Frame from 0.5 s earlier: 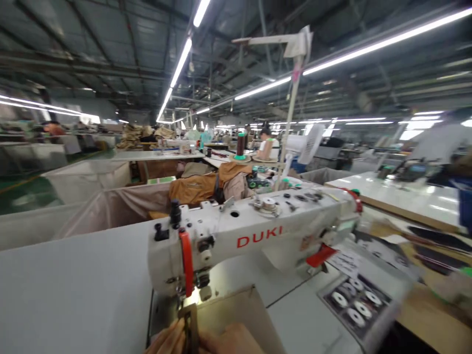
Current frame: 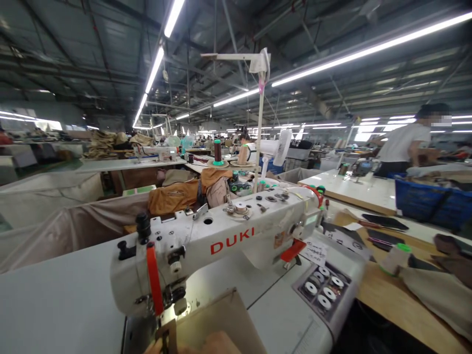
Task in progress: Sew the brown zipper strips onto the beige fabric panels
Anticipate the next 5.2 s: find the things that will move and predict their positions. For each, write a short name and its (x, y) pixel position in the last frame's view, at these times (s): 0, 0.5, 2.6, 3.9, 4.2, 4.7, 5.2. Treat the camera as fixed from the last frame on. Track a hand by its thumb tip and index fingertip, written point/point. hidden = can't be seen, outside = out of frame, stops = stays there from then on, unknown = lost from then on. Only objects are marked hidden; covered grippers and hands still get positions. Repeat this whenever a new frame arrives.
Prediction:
brown zipper strip: outside outside outside (171, 353) outside outside outside
beige fabric panel: (219, 329) (220, 331) (208, 316) (223, 309) (222, 311) (210, 322) (209, 316)

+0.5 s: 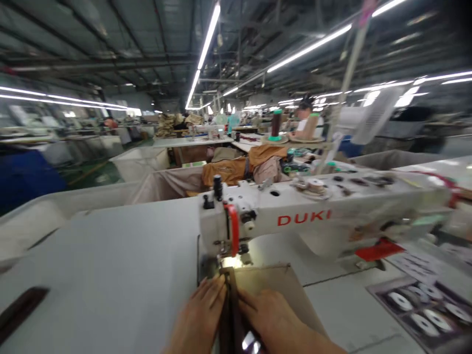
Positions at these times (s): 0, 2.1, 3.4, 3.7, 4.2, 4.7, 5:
brown zipper strip: (231, 313) (232, 302) (232, 285) (233, 313) (236, 323) stops
beige fabric panel: (273, 287) (264, 272) (275, 272) (274, 273) (265, 277) (265, 272) (262, 274)
silver thread snips: (251, 342) (249, 319) hidden (249, 322) (250, 326) stops
left hand: (217, 306)/(230, 291) (228, 287)/(229, 277) (221, 290)/(231, 270) (226, 285)/(231, 275) (228, 288)/(227, 283) stops
right hand: (248, 342)/(228, 313) (251, 320)/(227, 290) (248, 296)/(234, 280) (250, 312)/(228, 286) (254, 314)/(224, 292) (256, 314)/(226, 295) (257, 312)/(225, 287)

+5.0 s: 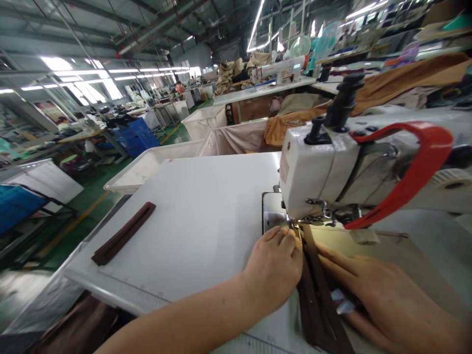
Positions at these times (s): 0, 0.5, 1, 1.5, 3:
beige fabric panel: (369, 254) (373, 253) (382, 256) (369, 252) (392, 292)
silver thread snips: (342, 302) (340, 301) (343, 301) (341, 293) outside
left hand: (305, 248)/(300, 242) (304, 249)/(301, 241) (304, 247)/(301, 240) (298, 248)/(297, 245) (291, 257)/(302, 243)
right hand: (346, 291)/(301, 248) (345, 289)/(301, 247) (343, 293)/(306, 255) (337, 282)/(301, 245) (368, 351)/(331, 327)

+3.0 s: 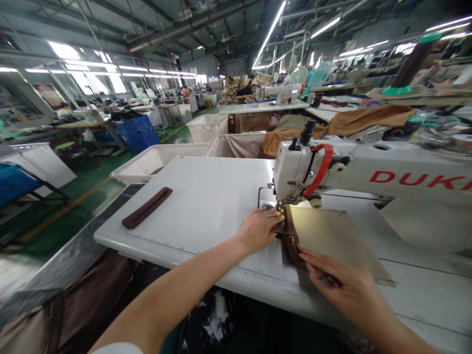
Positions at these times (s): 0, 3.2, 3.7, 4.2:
brown zipper strip: (292, 241) (290, 223) (287, 222) (291, 218)
beige fabric panel: (332, 239) (332, 220) (328, 221) (330, 212)
left hand: (277, 227)/(285, 219) (285, 218)/(287, 218) (282, 219)/(284, 218) (278, 226)/(282, 221)

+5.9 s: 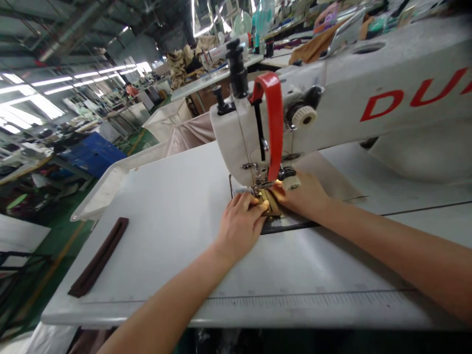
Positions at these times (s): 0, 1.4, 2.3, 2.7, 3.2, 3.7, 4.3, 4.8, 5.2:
beige fabric panel: (321, 180) (313, 189) (315, 189) (316, 182) (314, 180) (319, 180) (315, 180) (315, 178) (316, 176)
silver thread snips: hidden (296, 242) (295, 241) (289, 229) (283, 225) (282, 221) (280, 220) stops
left hand: (264, 215)/(269, 207) (259, 216)/(265, 214) (263, 219)/(264, 216) (257, 215)/(260, 211) (260, 216)/(261, 209) (259, 208)/(261, 210) stops
right hand: (274, 185)/(279, 187) (300, 233)/(273, 225) (300, 232)/(275, 228) (289, 222)/(276, 224) (290, 211)/(267, 203) (288, 206)/(271, 206) (286, 208)/(266, 200) (288, 209)/(263, 199) (284, 207)/(263, 198)

